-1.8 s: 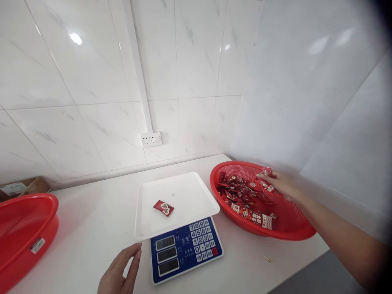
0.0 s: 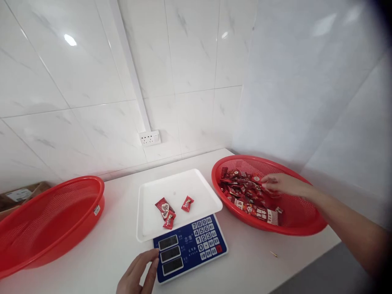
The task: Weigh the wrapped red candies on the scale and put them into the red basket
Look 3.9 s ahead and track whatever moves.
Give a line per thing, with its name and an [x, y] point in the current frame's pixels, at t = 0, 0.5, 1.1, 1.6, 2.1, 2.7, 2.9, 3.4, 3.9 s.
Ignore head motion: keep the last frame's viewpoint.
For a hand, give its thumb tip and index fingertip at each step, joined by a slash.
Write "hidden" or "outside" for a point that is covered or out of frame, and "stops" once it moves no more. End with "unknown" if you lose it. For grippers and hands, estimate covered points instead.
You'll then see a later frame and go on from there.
dark red candy with white lettering: hidden hidden [234, 175] [198, 192] [177, 211] stops
pink-red packet with white edges: hidden hidden [245, 181] [213, 201] [208, 211] outside [227, 291] [230, 282] [184, 209]
dark red candy packet: hidden hidden hidden [204, 183] [202, 191] [167, 255] [151, 218] [149, 215] hidden
right hand: [260, 183]/[259, 183] [234, 187]/[232, 181] [239, 175]/[238, 177] [202, 193]/[199, 193] [198, 205]/[195, 205] [204, 284]/[206, 293] [211, 270]/[211, 280] [222, 268]/[213, 264] [198, 227]/[197, 199]

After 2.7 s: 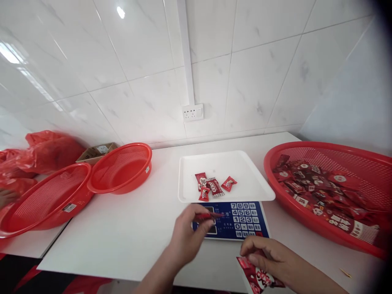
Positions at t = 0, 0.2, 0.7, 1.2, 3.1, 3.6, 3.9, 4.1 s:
pink-red packet with white edges: [258, 275] [266, 269] [271, 264] [226, 185] [230, 175] stops
dark red candy packet: [207, 217] [193, 184] [189, 181] hidden [200, 179] stops
left hand: [208, 219]/[208, 215] [197, 195]/[199, 192] [206, 191]/[207, 185] [208, 190]/[207, 183] [223, 256]/[225, 249] stops
right hand: [243, 253]/[241, 260] [253, 246]/[248, 253] [268, 250]/[252, 242] [246, 205]/[244, 179] [365, 212]/[354, 206] unknown

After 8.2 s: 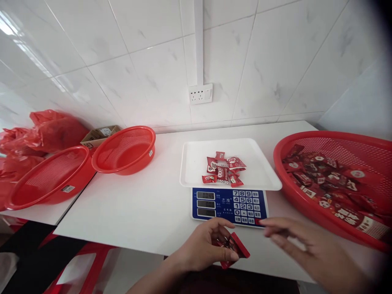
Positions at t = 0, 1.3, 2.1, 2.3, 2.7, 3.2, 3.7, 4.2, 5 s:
red plastic basket: [124, 150] [124, 150] [134, 158] [139, 163] [139, 167] stops
small red candy: [209, 179] [209, 179] [209, 179] [209, 179] [204, 172] [171, 162] [153, 183] [153, 183] hidden
dark red candy with white lettering: [222, 173] [222, 173] [222, 173] [222, 173] [222, 173] [222, 173] [218, 168] [211, 170] [133, 176]
pink-red packet with white edges: [236, 164] [236, 164] [236, 164] [236, 164] [236, 164] [236, 164] [236, 164] [236, 164] [225, 151]
red and black candy packet: [233, 248] [278, 231] [282, 250] [280, 248] [279, 247] [278, 247] [269, 228] [258, 206] hidden
left hand: [243, 263]/[235, 230] [237, 172]/[232, 153] [160, 173]/[155, 164] [166, 184]/[163, 172] [201, 177]/[202, 169] [175, 165]/[176, 160] [220, 175]/[218, 160] [209, 171]/[215, 163] [167, 182]/[166, 173]

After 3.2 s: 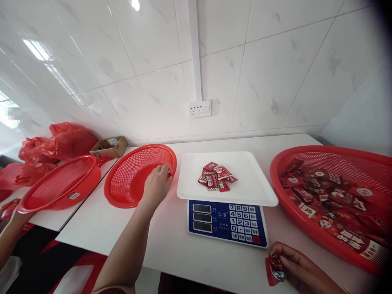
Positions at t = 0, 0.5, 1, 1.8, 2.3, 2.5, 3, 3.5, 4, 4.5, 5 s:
small red candy: [168, 174] [152, 193] [152, 193] hidden hidden hidden hidden hidden hidden hidden hidden
dark red candy with white lettering: [212, 181] [210, 182] [206, 182] [145, 181] stops
pink-red packet with white edges: [223, 173] [223, 173] [223, 173] [223, 164] [126, 184] stops
red and black candy packet: [275, 270] [263, 246] [249, 220] hidden hidden hidden hidden hidden hidden hidden hidden
left hand: [172, 177]/[174, 172] [216, 189]/[215, 173] [205, 184]/[211, 176] [165, 193]/[165, 185] [167, 197]/[166, 186] stops

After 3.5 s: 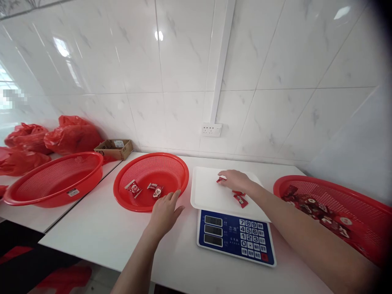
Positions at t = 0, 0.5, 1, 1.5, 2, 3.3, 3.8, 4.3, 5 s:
long red snack packet: [354, 260] [354, 260] [354, 260] [354, 260] [354, 260] [354, 260] [318, 229] [252, 194] [238, 204]
left hand: [181, 205]/[181, 192] [181, 205]/[181, 192] [182, 204]/[181, 192] [181, 205]/[180, 192] [171, 197]/[173, 189] [250, 275]/[246, 281] [249, 275]/[247, 282] [247, 274]/[248, 280] [245, 273]/[247, 279]
right hand: [218, 179]/[218, 175] [200, 169]/[199, 163] [242, 201]/[236, 192] [215, 181]/[212, 176] [226, 186]/[220, 175] [330, 231]/[323, 227] [332, 243]/[318, 234] [297, 185]/[287, 171] [322, 246]/[293, 213]

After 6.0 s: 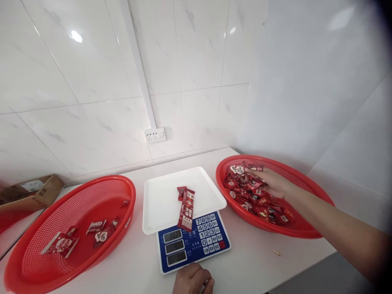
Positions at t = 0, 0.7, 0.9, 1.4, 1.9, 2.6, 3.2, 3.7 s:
red candy packet with white heart label: [237, 170] [172, 194] stops
handful of red candies: [254, 167] [200, 183] [214, 175] [256, 201] hidden hidden hidden hidden
red packet with gold print: hidden hidden hidden hidden hidden [219, 183] [171, 210] [171, 210]
right hand: [241, 170]/[246, 177] [187, 179]/[191, 182] [202, 171]/[204, 172] [261, 207]/[248, 196] [249, 195]/[248, 196] [215, 172]/[216, 177] [187, 185]/[183, 181] [179, 184]/[178, 177]

